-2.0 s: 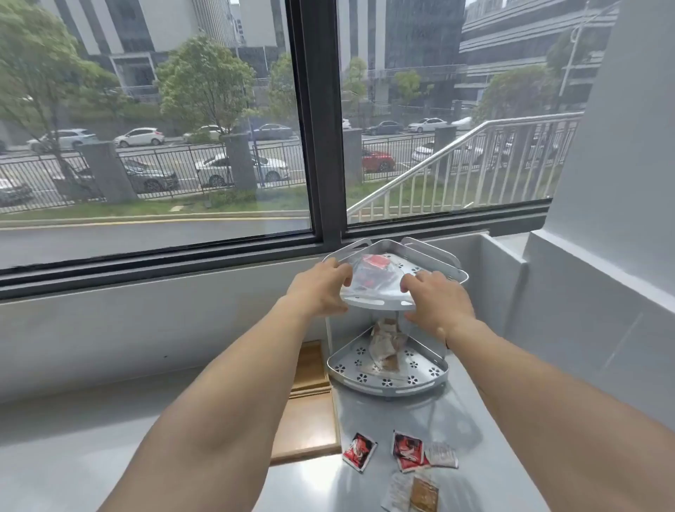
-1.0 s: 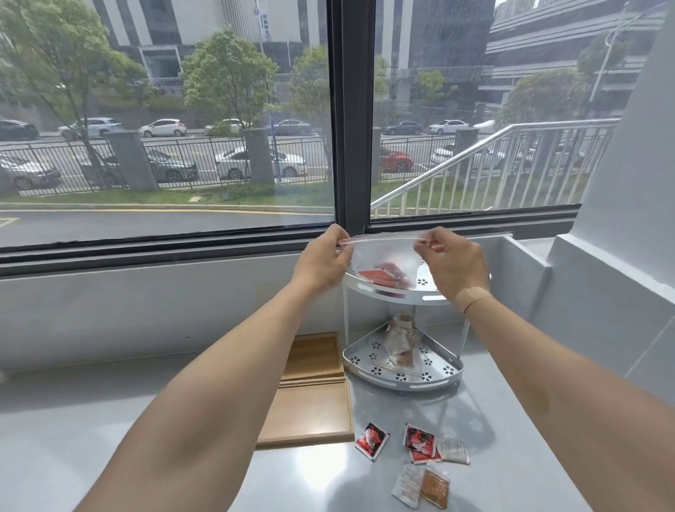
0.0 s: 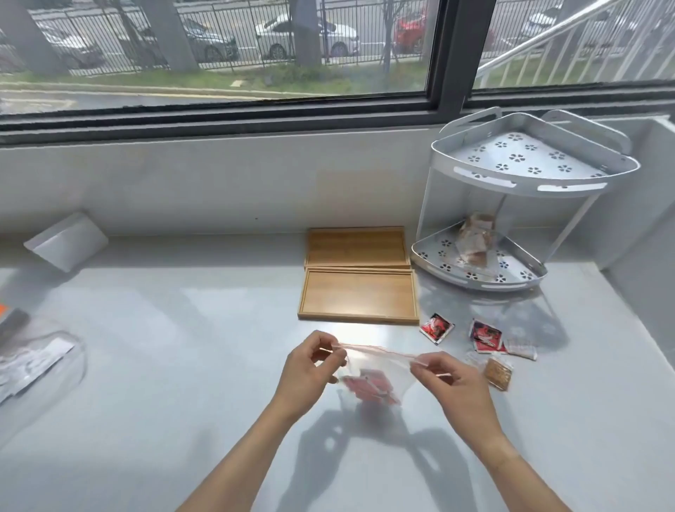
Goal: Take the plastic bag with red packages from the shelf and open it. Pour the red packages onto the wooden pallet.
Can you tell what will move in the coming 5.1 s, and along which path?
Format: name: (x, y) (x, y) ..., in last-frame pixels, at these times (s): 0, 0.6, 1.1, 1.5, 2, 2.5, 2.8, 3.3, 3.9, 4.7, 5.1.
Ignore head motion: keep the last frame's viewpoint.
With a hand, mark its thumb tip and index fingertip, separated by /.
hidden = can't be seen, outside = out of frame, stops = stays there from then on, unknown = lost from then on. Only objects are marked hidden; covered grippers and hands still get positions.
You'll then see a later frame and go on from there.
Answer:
clear zip bag (for red packets): (373, 376) (375, 387) (364, 384) (368, 395) (368, 406) (371, 407) (373, 395) (377, 380) (357, 348) (350, 295) (340, 289)
bunch of red packets: (370, 386) (378, 396) hidden hidden hidden hidden (376, 399) (372, 382) (367, 367) (334, 320) (333, 302)
left hand: (341, 353)/(337, 353) (367, 349)/(359, 369) (363, 378)/(363, 393) (366, 381)/(358, 397) (376, 390)/(365, 403) (368, 388)/(358, 403) (345, 381)/(337, 389) (343, 363)/(335, 377) (321, 356)/(329, 370) (306, 313)/(311, 321) (298, 274)/(300, 280)
right hand: (411, 371)/(412, 370) (398, 392)/(399, 395) (380, 414)/(380, 406) (368, 393)/(368, 381) (372, 402)/(375, 408) (379, 395)/(390, 405) (402, 386)/(416, 397) (413, 359)/(417, 355) (348, 329)/(349, 330) (387, 273)/(387, 275) (382, 287)/(382, 290)

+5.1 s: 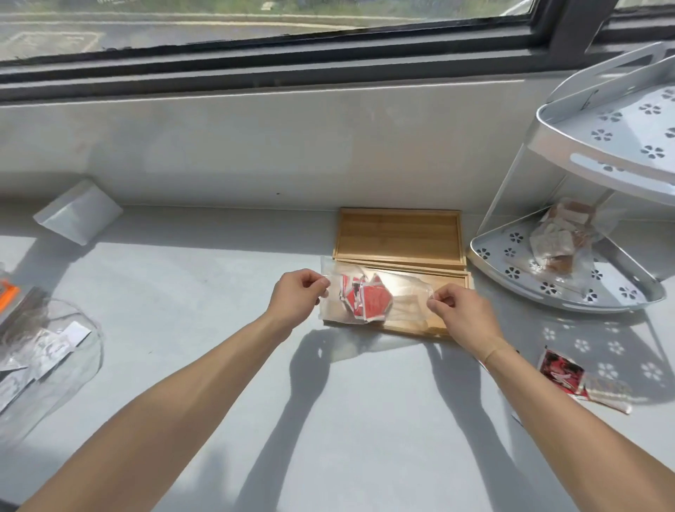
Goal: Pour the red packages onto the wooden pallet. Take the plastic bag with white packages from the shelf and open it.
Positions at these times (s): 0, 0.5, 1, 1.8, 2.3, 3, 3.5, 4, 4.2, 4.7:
clear zip bag (for red packets): (376, 299) (360, 268) (352, 258) (502, 368) outside outside outside stops
clear zip bag (for white packets): (562, 243) (562, 243) (562, 243) (562, 243) (562, 243) (562, 243) (562, 243) (562, 243) (562, 243) (553, 253)
bunch of red packets: (365, 297) (383, 290) (379, 292) (372, 286) stops
left hand: (324, 279)/(326, 287) (338, 227)/(338, 237) (327, 216)/(327, 225) (456, 348)/(444, 329) (661, 449)/outside outside (664, 423)/(671, 399) (514, 311)/(514, 291) (498, 286)/(502, 273) (515, 266)/(518, 257)
right hand: (430, 301)/(429, 305) (403, 291)/(402, 296) (396, 288)/(395, 294) (592, 437)/(608, 418) outside outside outside (671, 371)/(658, 350) (620, 321)/(615, 308) (575, 283)/(567, 269)

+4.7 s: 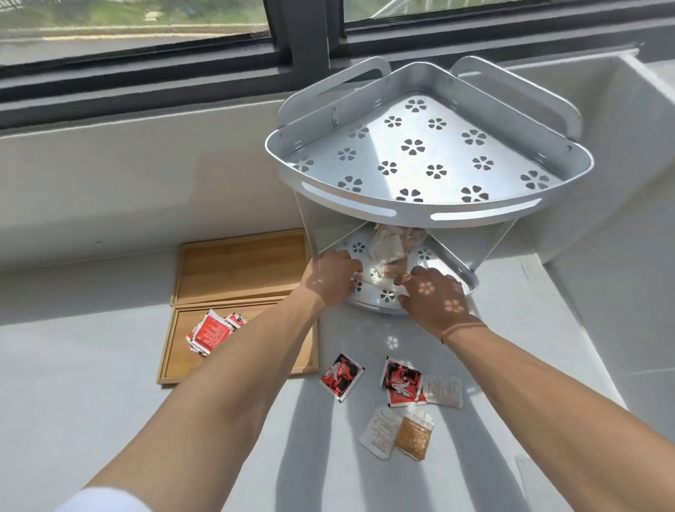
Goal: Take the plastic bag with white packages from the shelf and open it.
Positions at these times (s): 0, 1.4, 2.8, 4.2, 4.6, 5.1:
clear zip bag (for white packets): (388, 259) (376, 293) outside outside outside outside
bunch of white packets: (391, 251) (376, 296) outside outside outside outside
left hand: (353, 280)/(359, 269) (324, 280)/(341, 267) outside outside outside outside
right hand: (403, 289)/(398, 274) (411, 282)/(403, 280) outside outside outside outside

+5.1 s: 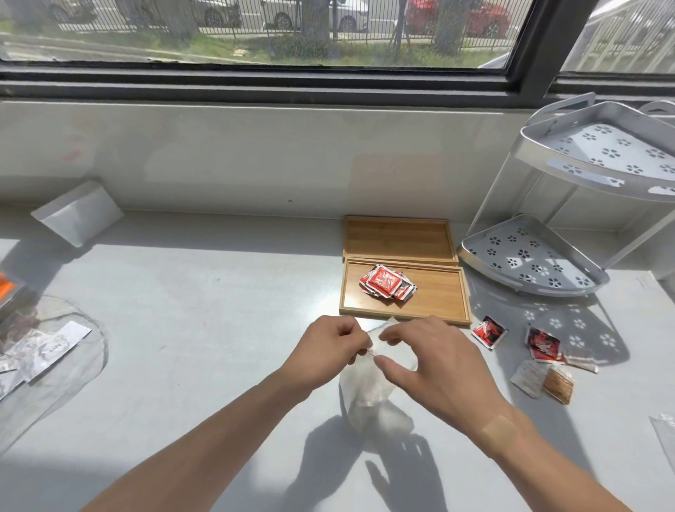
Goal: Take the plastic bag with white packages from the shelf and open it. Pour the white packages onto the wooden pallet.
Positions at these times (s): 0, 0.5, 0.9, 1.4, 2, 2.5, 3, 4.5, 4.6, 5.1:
clear zip bag (for white packets): (371, 375) (363, 326) (383, 289) (376, 237) (375, 214) (374, 198) (379, 193) (605, 480) (603, 482) (608, 492)
bunch of white packets: (368, 385) (361, 337) (369, 303) (356, 239) (377, 224) (382, 242) stops
left hand: (366, 339)/(359, 353) (333, 358)/(344, 367) (355, 315)/(362, 313) (334, 224)/(337, 227) (359, 168)/(360, 174) (373, 142)/(372, 149) (358, 148)/(359, 151) (609, 407)/(617, 408) (618, 411)/(616, 408) (639, 415)/(625, 399)
right hand: (376, 355)/(378, 344) (355, 297)/(352, 292) (405, 249)/(401, 241) (422, 210)/(421, 216) (409, 230)/(408, 232) (402, 224)/(398, 224) (413, 210)/(410, 216) outside outside outside

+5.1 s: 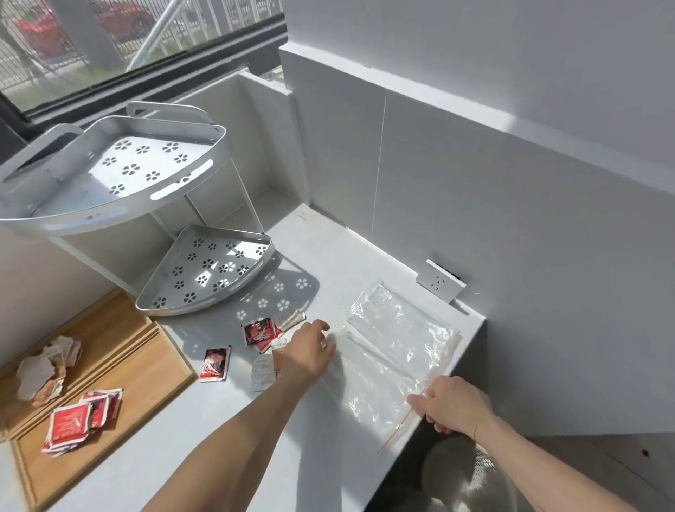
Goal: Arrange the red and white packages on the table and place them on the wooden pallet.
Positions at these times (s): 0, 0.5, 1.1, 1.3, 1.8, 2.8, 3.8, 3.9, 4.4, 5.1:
red and black packet: (215, 363) (215, 363) (215, 363) (216, 358) (221, 360) (223, 352) (218, 353) (220, 353) (215, 362) (116, 430)
pair of red and black packets: (260, 333) (260, 333) (260, 333) (260, 333) (260, 333) (263, 332) (264, 335) (265, 337) (257, 336) (166, 385)
left hand: (332, 334)/(326, 325) (259, 360)/(252, 349) (217, 375)/(203, 366) (223, 364)/(205, 362) (225, 372)/(202, 360) (222, 356)/(215, 349) (208, 364)/(208, 351) (209, 363)/(209, 351) (209, 366)/(207, 360) (87, 442)/(91, 430)
right hand: (416, 398)/(434, 421) (350, 345)/(351, 344) (285, 349)/(262, 343) (282, 349)/(264, 343) (291, 354)/(279, 348) (275, 333)/(279, 325) (261, 334)/(248, 325) (268, 335)/(250, 327) (262, 327)/(253, 326) (154, 391)/(149, 384)

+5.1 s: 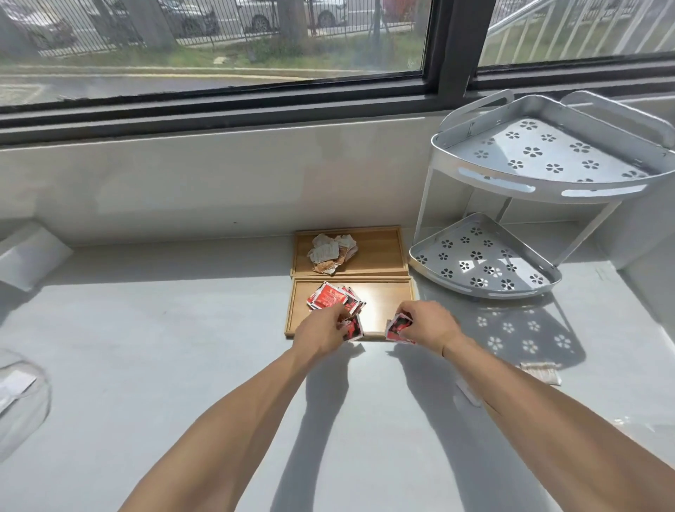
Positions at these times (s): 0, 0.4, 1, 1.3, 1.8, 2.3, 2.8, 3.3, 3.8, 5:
red and black packet: (351, 327) (341, 319) (335, 319) stops
pair of red and black packets: (399, 327) (372, 315) stops
white packet: (467, 391) (467, 391) (467, 391) (467, 391) (467, 391) (478, 384) (483, 374) (520, 399) (462, 388) (358, 259)
brown and white packet: (523, 401) (523, 401) (523, 401) (523, 401) (523, 401) (523, 401) (523, 401) (545, 415) (475, 399) (359, 258)
white packet: (540, 373) (540, 373) (540, 373) (540, 373) (535, 373) (530, 373) (538, 371) (553, 377) (520, 375) (376, 259)
left hand: (342, 323)/(345, 316) (333, 311)/(337, 305) (321, 317)/(317, 301) (352, 343)/(348, 322) (440, 396)/(432, 365) (474, 387)/(467, 364) (483, 379)/(486, 381) (518, 394)/(512, 393) (468, 393)/(457, 379) (347, 253)/(351, 247)
right hand: (398, 327)/(395, 319) (370, 312)/(367, 307) (370, 326)/(373, 305) (400, 349)/(399, 332) (527, 388)/(518, 368) (571, 380)/(541, 349) (570, 375)/(557, 366) (584, 387)/(569, 376) (538, 381)/(533, 378) (390, 251)/(381, 248)

